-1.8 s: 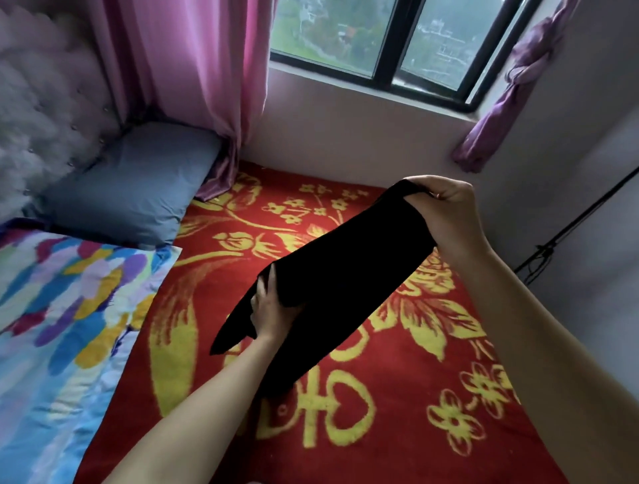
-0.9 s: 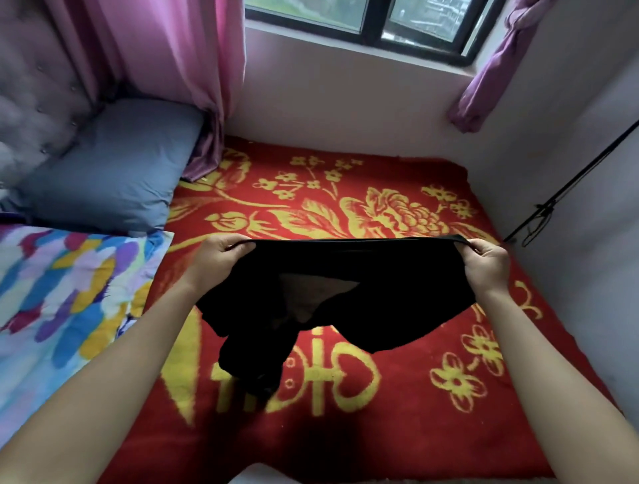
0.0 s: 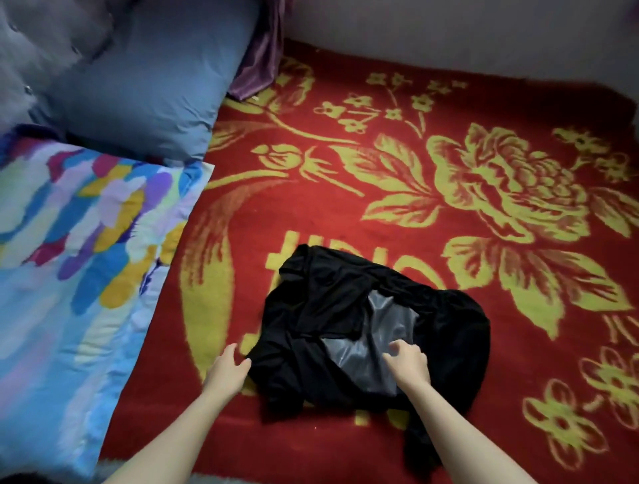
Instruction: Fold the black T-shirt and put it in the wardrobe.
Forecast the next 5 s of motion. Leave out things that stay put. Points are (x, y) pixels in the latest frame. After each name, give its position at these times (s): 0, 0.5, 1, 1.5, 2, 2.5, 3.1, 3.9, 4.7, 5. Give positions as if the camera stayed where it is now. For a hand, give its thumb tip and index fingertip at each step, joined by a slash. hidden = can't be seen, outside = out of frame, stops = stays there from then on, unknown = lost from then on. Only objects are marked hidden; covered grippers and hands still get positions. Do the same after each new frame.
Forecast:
black T-shirt: (367, 341) (375, 329) (367, 331) (371, 323) (365, 339) (379, 370) outside outside (340, 322) (332, 344)
left hand: (246, 359)/(232, 344) (269, 337)/(255, 326) (271, 319)/(273, 319) (285, 313)/(278, 306) (271, 310)/(280, 304) (274, 310)/(288, 313) unknown
right hand: (386, 353)/(388, 346) (302, 330)/(301, 296) (351, 280)/(364, 287) (309, 274)/(293, 259) (382, 294)/(385, 288) (496, 341)/(506, 335) unknown

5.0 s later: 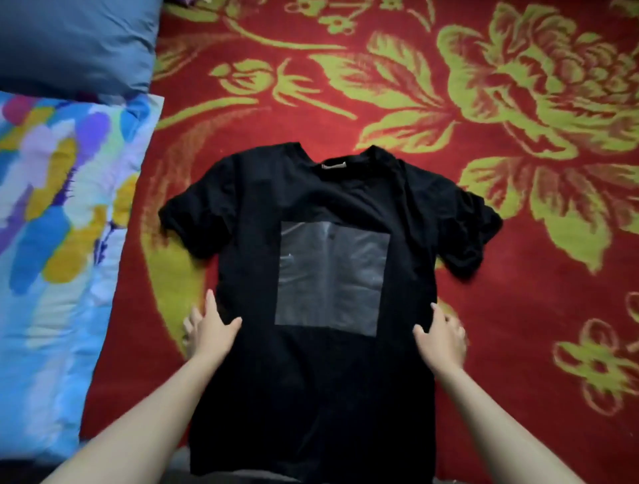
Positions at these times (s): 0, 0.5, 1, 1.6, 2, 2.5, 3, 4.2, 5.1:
black T-shirt: (327, 304) (325, 307) (324, 314) (321, 318) (322, 325) (324, 298) (325, 281) (313, 297) (318, 282)
left hand: (238, 317)/(205, 290) (220, 430)/(192, 422) (175, 472)/(178, 457) (177, 431)/(161, 405) (241, 313)/(232, 288) (282, 272)/(275, 253) (296, 260)/(291, 241) (338, 264)/(337, 254) (339, 230)/(341, 237)
right hand: (417, 325)/(435, 305) (411, 445)/(436, 432) (450, 470)/(453, 466) (432, 424)/(448, 395) (437, 309)/(454, 294) (460, 236)/(473, 250) (512, 247)/(522, 243) (434, 316)/(422, 280) (415, 286)/(410, 287)

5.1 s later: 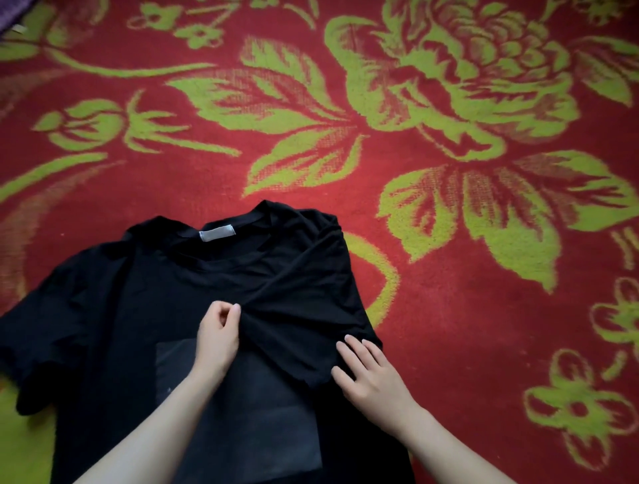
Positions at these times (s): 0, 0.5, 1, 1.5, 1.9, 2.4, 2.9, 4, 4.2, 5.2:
black T-shirt: (232, 369) (234, 373) (232, 385) (241, 384) (234, 384) (242, 375) (239, 349) (234, 347) (226, 369) (235, 462)
left hand: (237, 305)/(240, 316) (233, 332)/(224, 310) (38, 387)/(8, 413) (33, 385)/(19, 405) (118, 398)/(121, 366) (123, 384)/(124, 365) (114, 265)/(86, 255) (112, 252)/(120, 246) (86, 285)/(90, 280) (113, 374)/(118, 332)
right hand: (343, 362)/(339, 362) (326, 370)/(336, 336) (220, 359)/(233, 320) (217, 363)/(231, 316) (209, 372)/(233, 320) (215, 342)/(235, 307) (304, 225)/(323, 195) (317, 221)/(315, 217) (336, 243)/(333, 237) (330, 361)/(338, 335)

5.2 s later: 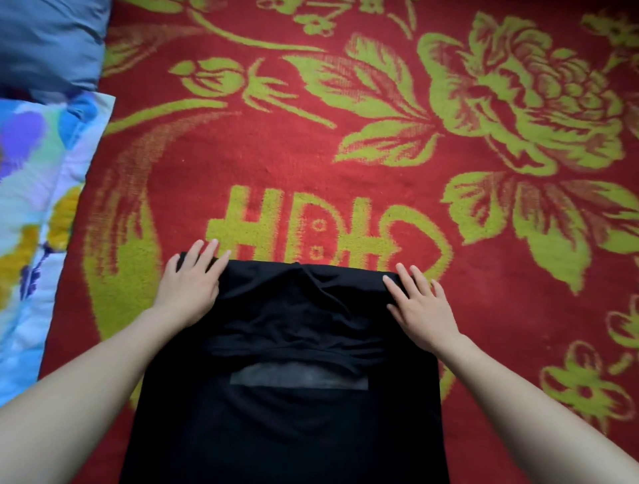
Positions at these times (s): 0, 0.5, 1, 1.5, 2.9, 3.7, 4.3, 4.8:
black T-shirt: (292, 374) (294, 367) (302, 348) (295, 399) (293, 410) (292, 452) (290, 456) (287, 456)
left hand: (216, 277)/(223, 245) (213, 269)/(221, 233) (192, 240)/(193, 236) (158, 329)/(161, 318) (151, 319)/(162, 316) outside (178, 431)/(170, 393) outside/(218, 454)
right hand: (391, 305)/(395, 290) (404, 282)/(403, 249) (423, 251)/(423, 252) (442, 315)/(444, 310) (457, 336)/(448, 329) outside (377, 436)/(379, 400) (427, 465)/(460, 445)

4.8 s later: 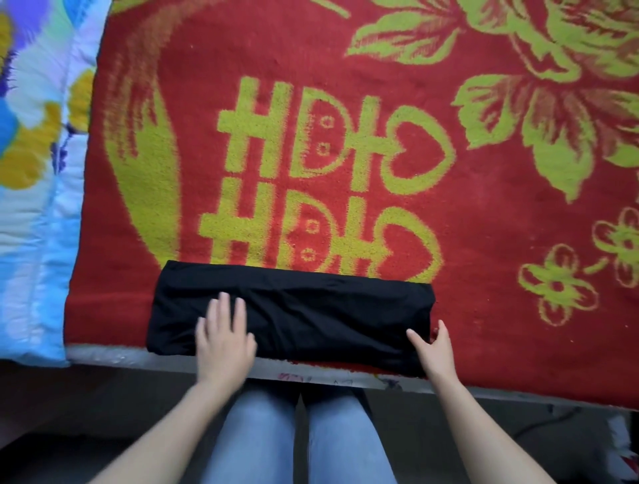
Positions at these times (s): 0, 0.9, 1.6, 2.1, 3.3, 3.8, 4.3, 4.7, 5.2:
black T-shirt: (292, 316) (215, 314) (215, 303) (215, 305) outside outside outside outside outside
left hand: (246, 345)/(235, 310) (134, 332)/(129, 320) (176, 364)/(204, 296) (196, 373)/(205, 300) outside outside outside outside outside
right hand: (408, 330)/(438, 321) (161, 327)/(172, 314) (278, 391)/(256, 329) (291, 401)/(262, 340) outside outside outside outside outside

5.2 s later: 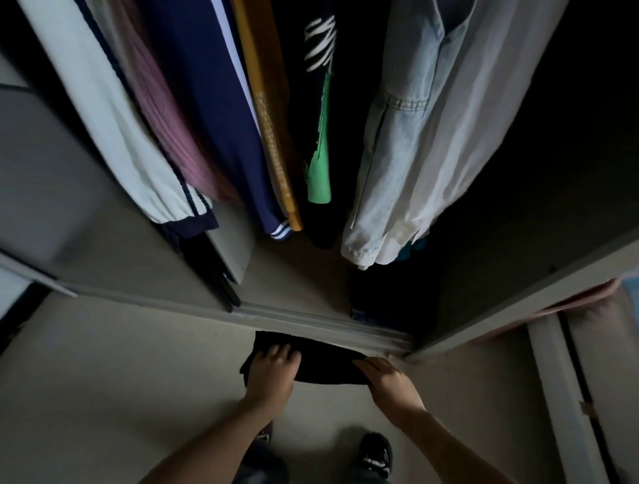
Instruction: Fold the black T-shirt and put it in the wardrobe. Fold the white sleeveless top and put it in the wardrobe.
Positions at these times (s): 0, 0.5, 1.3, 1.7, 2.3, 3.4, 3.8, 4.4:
black T-shirt: (312, 359) (283, 318) (287, 281) (323, 267) (328, 260) (316, 262) (316, 262) hidden
left hand: (272, 399)/(288, 375) (266, 322)/(271, 324) (276, 300)/(272, 285) (306, 282)/(307, 270) (301, 289)/(304, 279) (290, 310)/(292, 293) (347, 410)/(358, 381) unknown
right hand: (371, 410)/(351, 383) (327, 361)/(312, 339) (293, 303)/(293, 288) (324, 287)/(334, 275) (322, 287)/(330, 273) (324, 347)/(333, 329) outside unknown

